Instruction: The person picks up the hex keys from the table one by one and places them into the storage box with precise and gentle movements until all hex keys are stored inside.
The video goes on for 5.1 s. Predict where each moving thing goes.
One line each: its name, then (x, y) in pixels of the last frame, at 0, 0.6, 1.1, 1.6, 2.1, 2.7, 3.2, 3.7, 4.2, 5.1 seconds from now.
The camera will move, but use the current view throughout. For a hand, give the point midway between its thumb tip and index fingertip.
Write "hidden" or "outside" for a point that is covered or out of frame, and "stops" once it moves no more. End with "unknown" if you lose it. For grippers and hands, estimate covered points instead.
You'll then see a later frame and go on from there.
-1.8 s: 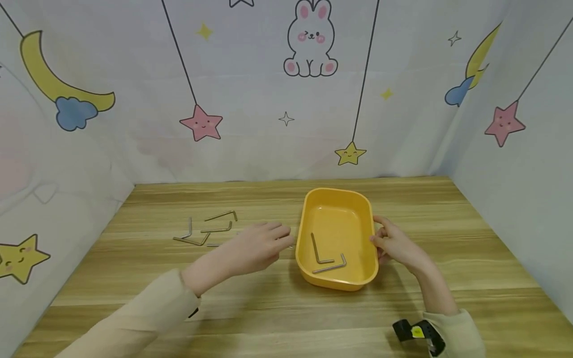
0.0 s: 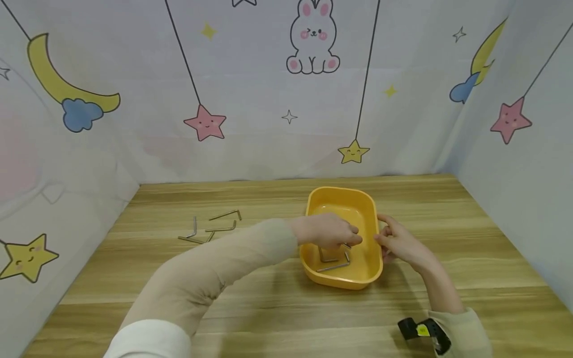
silver L-shaped hex key: (346, 253) (343, 252) (344, 253) (332, 246) stops
left hand: (341, 244) (338, 249) (336, 248) (341, 235) (336, 227) (320, 233) (309, 239) (298, 247) (287, 252) (258, 258)

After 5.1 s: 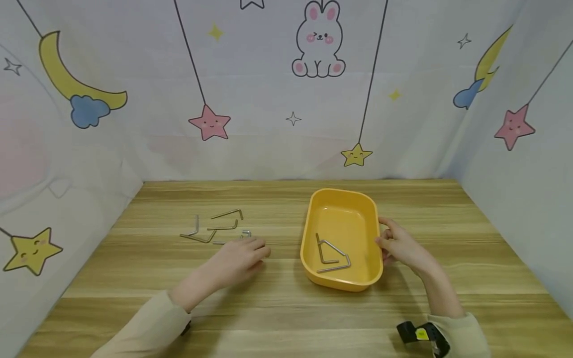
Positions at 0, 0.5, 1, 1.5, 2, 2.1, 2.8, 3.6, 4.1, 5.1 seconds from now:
left hand: (260, 258) (240, 245) (236, 241) (232, 241) (230, 241) (230, 241) (230, 240) (231, 239) (237, 235) (266, 232)

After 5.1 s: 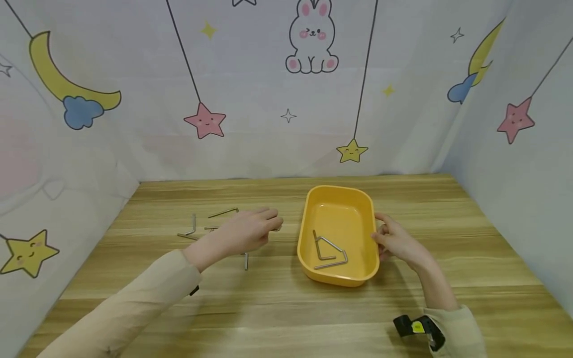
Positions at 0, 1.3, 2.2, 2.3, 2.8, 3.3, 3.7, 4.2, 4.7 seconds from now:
left hand: (265, 227) (324, 229) (342, 241) (343, 242) (340, 244) (343, 244) (343, 236) (327, 228) (308, 228)

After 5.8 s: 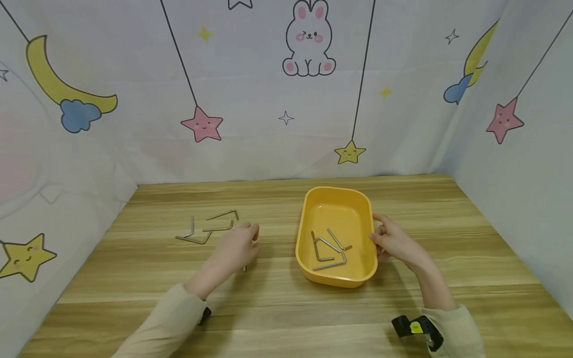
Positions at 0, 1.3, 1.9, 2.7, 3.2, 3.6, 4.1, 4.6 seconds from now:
short silver hex key: (244, 268) hidden hidden (273, 239) (301, 225) (320, 225) hidden hidden
left hand: (252, 242) (238, 256) (241, 257) (265, 240) (294, 225) (316, 222) (334, 237) (345, 235)

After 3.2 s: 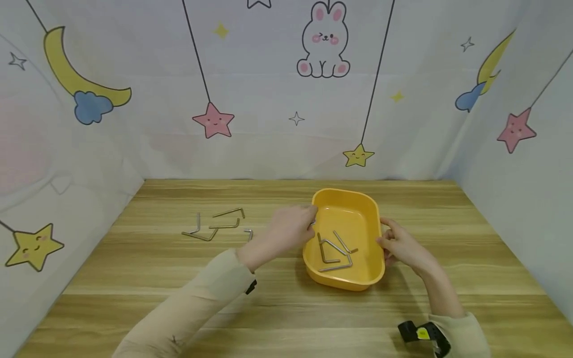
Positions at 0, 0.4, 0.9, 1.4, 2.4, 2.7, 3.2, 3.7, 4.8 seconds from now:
short silver hex key: (312, 226) (330, 227) hidden hidden hidden hidden (352, 237) stops
left hand: (303, 225) (324, 224) (341, 239) (352, 237) (354, 238) (352, 237) (359, 236) (343, 228) (274, 228)

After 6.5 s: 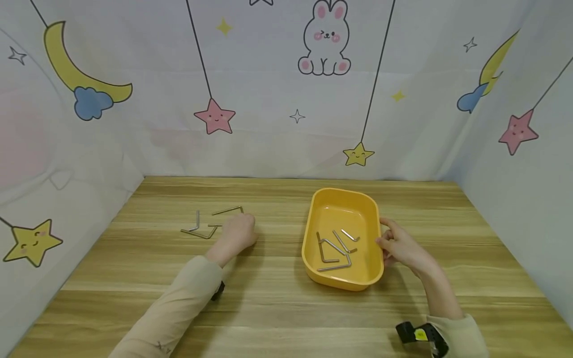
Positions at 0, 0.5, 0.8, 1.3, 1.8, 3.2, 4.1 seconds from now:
short silver hex key: hidden hidden hidden (286, 216) hidden hidden (330, 231)
left hand: (247, 234) (245, 233) (249, 231) (276, 222) (310, 218) (333, 230) (313, 209)

